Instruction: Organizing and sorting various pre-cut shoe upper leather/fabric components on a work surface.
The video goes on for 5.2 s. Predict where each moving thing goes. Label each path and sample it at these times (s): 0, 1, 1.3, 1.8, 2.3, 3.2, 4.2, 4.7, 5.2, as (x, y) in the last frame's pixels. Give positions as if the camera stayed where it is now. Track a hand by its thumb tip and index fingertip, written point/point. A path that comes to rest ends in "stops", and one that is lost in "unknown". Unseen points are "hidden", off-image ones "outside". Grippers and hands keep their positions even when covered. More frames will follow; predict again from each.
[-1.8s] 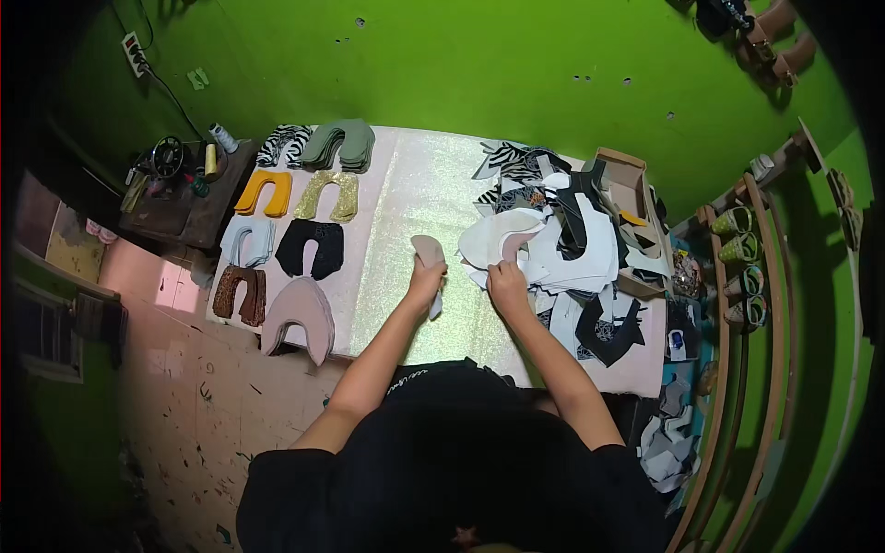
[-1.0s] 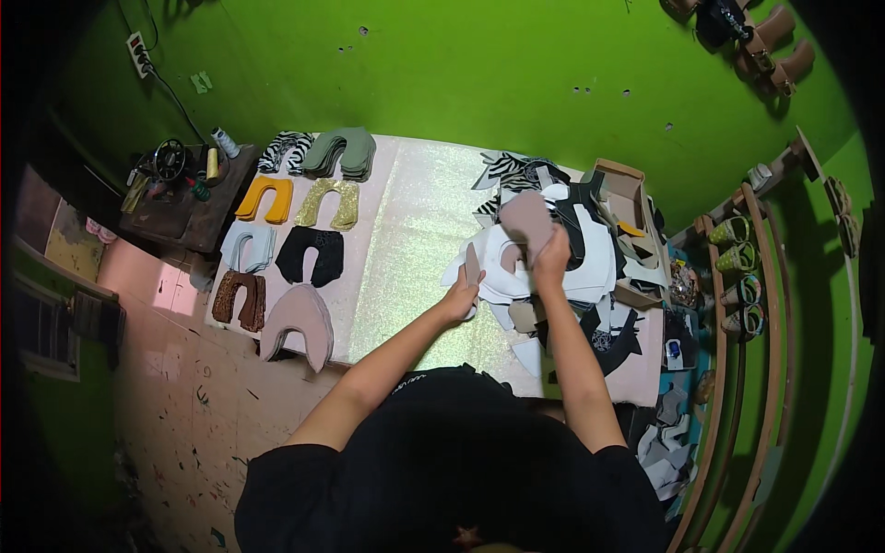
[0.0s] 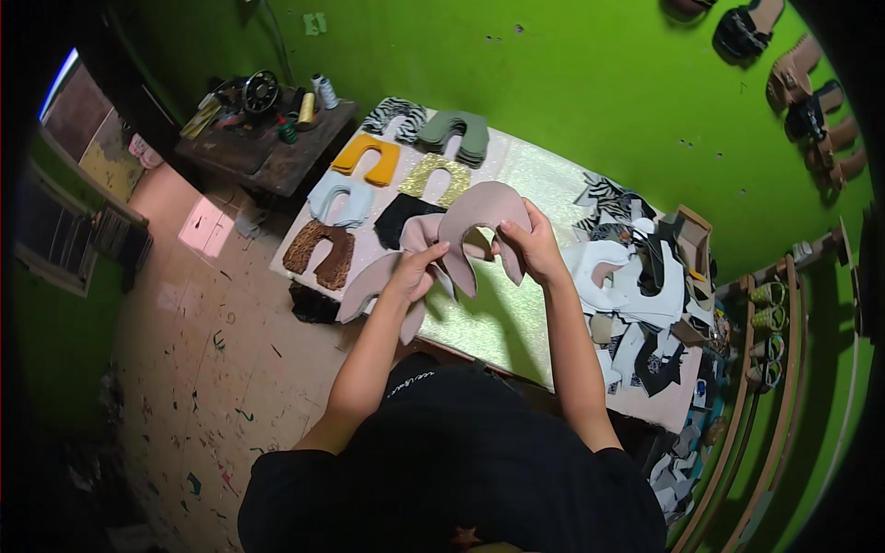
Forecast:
pink U-shaped shoe upper piece: (422, 235) (350, 254) (356, 263) (336, 248) (359, 252) (393, 274) stops
pink U-shaped shoe upper piece: (484, 207) (355, 268) (360, 272) (354, 280) (354, 280) hidden hidden hidden hidden
left hand: (445, 244)/(446, 228) (363, 286)/(348, 256) (365, 291)/(350, 263) (341, 264)/(331, 251) (345, 266)/(355, 258) (362, 288)/(364, 273) (388, 307)/(391, 271) (474, 284)/(485, 268) (540, 308)/(544, 297)
right hand: (501, 218)/(499, 202) (419, 296)/(431, 297) (420, 300)/(432, 302) (419, 302)/(440, 288) (382, 270)/(393, 237) (417, 297)/(429, 296) (411, 304)/(418, 277) (574, 297)/(592, 280) (581, 300)/(586, 297)

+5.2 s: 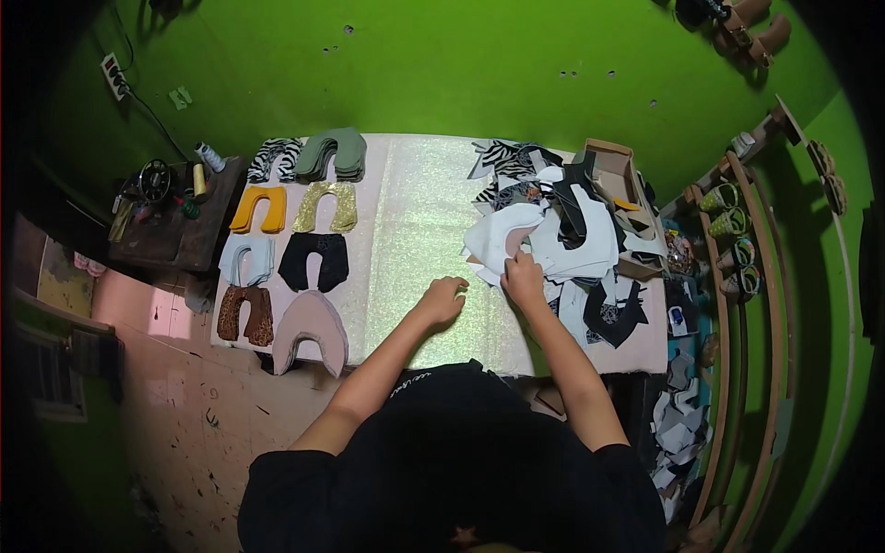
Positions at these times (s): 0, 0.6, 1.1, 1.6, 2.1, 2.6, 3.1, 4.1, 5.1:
pink U-shaped shoe upper piece: (505, 227) (502, 229) (501, 229) (506, 225) (524, 214) (565, 195) (558, 202) (288, 281) (305, 315)
pink U-shaped shoe upper piece: hidden hidden hidden (484, 253) (492, 243) (492, 237) (433, 259) (236, 299) (286, 319)
left hand: (462, 298)/(465, 285) (476, 272)/(477, 265) (476, 263)/(472, 258) (480, 265)/(475, 259) (485, 258)/(477, 251) (487, 240)/(485, 240) (421, 234)/(432, 234) (265, 312)/(247, 298) (289, 343)/(274, 324)
right hand: (507, 274)/(511, 269) (502, 277)/(507, 274) (503, 278)/(507, 274) (512, 260)/(513, 256) (532, 232)/(539, 235) (572, 221)/(575, 222) (551, 219)/(555, 208) (318, 296)/(325, 285) (340, 326)/(349, 321)

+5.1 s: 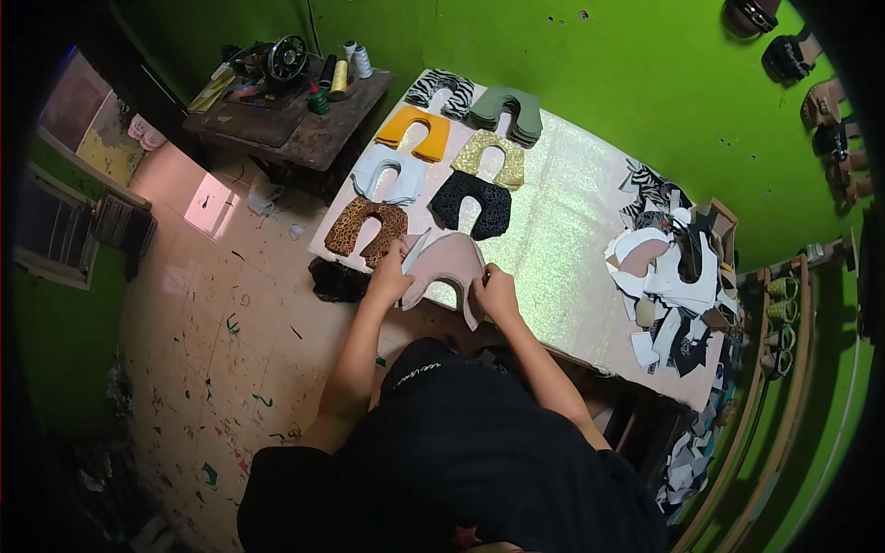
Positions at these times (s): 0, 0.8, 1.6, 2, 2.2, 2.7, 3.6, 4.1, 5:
pink U-shaped shoe upper piece: (413, 252) (404, 240) (452, 247) (450, 255) (451, 256) (459, 259) stops
pink U-shaped shoe upper piece: (640, 256) (640, 256) (640, 256) (640, 256) (640, 256) (640, 256) (640, 256) (640, 256) (579, 234)
left hand: (413, 279)/(403, 253) (420, 246)/(432, 237) (418, 258)/(415, 253) (417, 275)/(413, 262) (420, 280)/(414, 263) (434, 284)/(428, 244) (453, 272)/(437, 237) (565, 294)/(562, 268) (585, 229)/(593, 227)
right hand: (478, 279)/(485, 276) (431, 280)/(432, 244) (475, 272)/(485, 271) (476, 281)/(487, 271) (475, 283)/(487, 267) (454, 298)/(495, 262) (556, 279)/(580, 265) (625, 295)/(629, 288) (638, 279)/(640, 272)

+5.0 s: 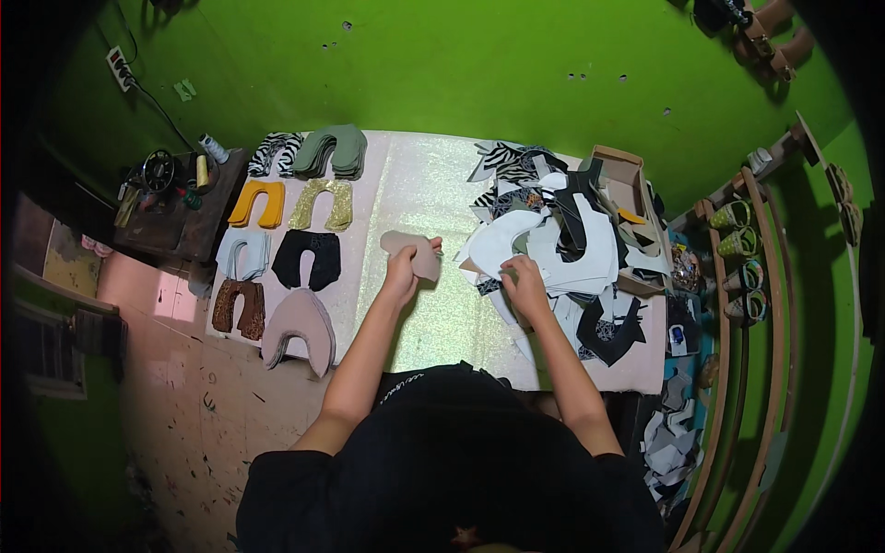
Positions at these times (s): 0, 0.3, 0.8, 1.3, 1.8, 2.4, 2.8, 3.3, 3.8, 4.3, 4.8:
pink U-shaped shoe upper piece: (412, 252) (410, 245) (445, 259) (465, 261) (463, 260) (354, 253) (257, 321) (253, 336) (283, 324) (280, 324) (270, 336)
pink U-shaped shoe upper piece: (499, 235) (496, 235) (497, 235) (511, 225) (556, 199) (436, 215) (257, 291) (269, 321) (281, 318) (269, 318) (269, 318)
left hand: (416, 244)/(430, 238) (429, 251)/(406, 238) (453, 269)/(444, 254) (473, 275)/(465, 252) (469, 273)/(471, 258) (364, 269)/(366, 271) (267, 304)/(271, 304) (274, 334)/(265, 324) (284, 336)/(277, 324) (282, 339)/(271, 328) (268, 343)/(275, 334)
right hand: (507, 275)/(508, 266) (501, 280)/(502, 275) (502, 278)/(504, 275) (531, 236)/(533, 229) (569, 211)/(572, 210) (456, 220)/(458, 213) (294, 294)/(293, 277) (311, 319)/(321, 306) (333, 312)/(340, 305) (329, 323)/(335, 314) (284, 332)/(288, 320)

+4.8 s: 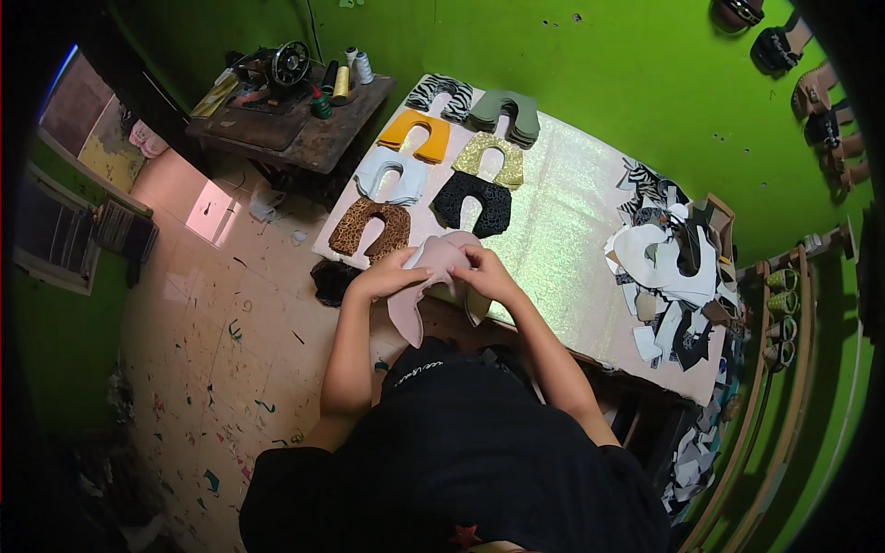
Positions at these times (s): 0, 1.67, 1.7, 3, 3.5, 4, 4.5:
pink U-shaped shoe upper piece: (426, 270) (470, 260) stops
pink U-shaped shoe upper piece: (633, 249) (633, 249) (633, 249) (648, 233) (676, 240) (678, 243) (680, 248)
left hand: (430, 276)/(431, 269) (471, 267)/(469, 257) (479, 264)/(477, 253) (614, 281)/(611, 285) (618, 263)/(615, 270) (619, 259)/(616, 267) (620, 250)/(618, 256)
right hand: (449, 269)/(449, 258) (508, 284)/(510, 266) (519, 283)/(521, 264) (659, 248)/(657, 251) (686, 251)/(682, 248) (686, 258)/(684, 253) (686, 262)/(686, 258)

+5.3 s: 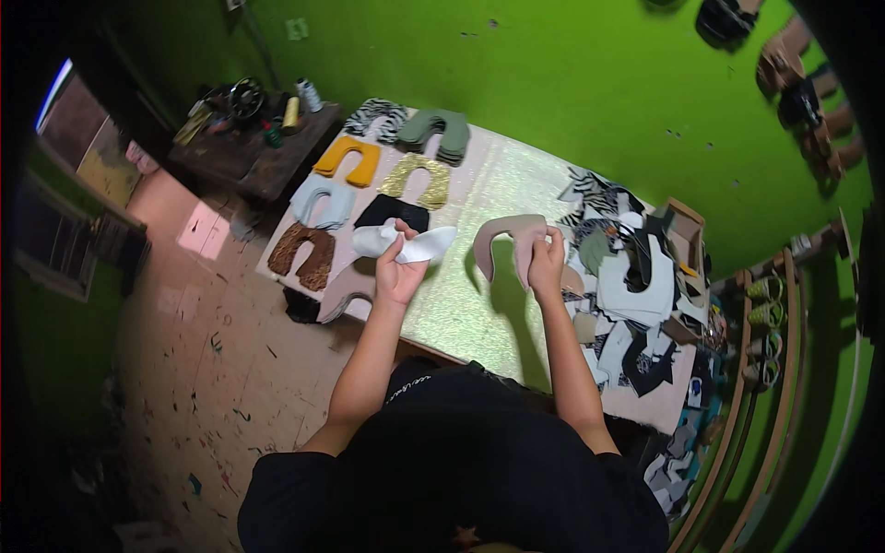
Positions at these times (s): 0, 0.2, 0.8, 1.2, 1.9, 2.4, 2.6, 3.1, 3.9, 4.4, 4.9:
pink U-shaped shoe upper piece: (514, 229) (437, 215) (338, 237) (359, 270) (370, 274) (370, 276) (364, 273) (364, 273) (364, 273) hidden hidden
pink U-shaped shoe upper piece: (405, 243) (342, 248) (309, 272) (303, 263) (317, 272) (319, 273) (320, 273) (276, 254) (335, 244) (370, 274) (367, 276)
left hand: (395, 234)/(399, 222) (359, 248)/(354, 242) (325, 267)/(317, 247) (337, 284)/(321, 266) (341, 297)/(330, 284) (343, 302)/(331, 292) (343, 304)/(330, 292) (280, 255)/(284, 261) (341, 273)/(342, 260) (343, 292)/(344, 286) (337, 300)/(335, 288)
right hand: (537, 236)/(537, 229) (460, 219)/(460, 213) (369, 245)/(373, 240) (392, 286)/(402, 282) (400, 299)/(413, 293) (398, 303)/(413, 291) (389, 297)/(387, 277) (380, 302)/(368, 283) (365, 241)/(357, 249) (394, 295)/(405, 285) (397, 299)/(408, 283)

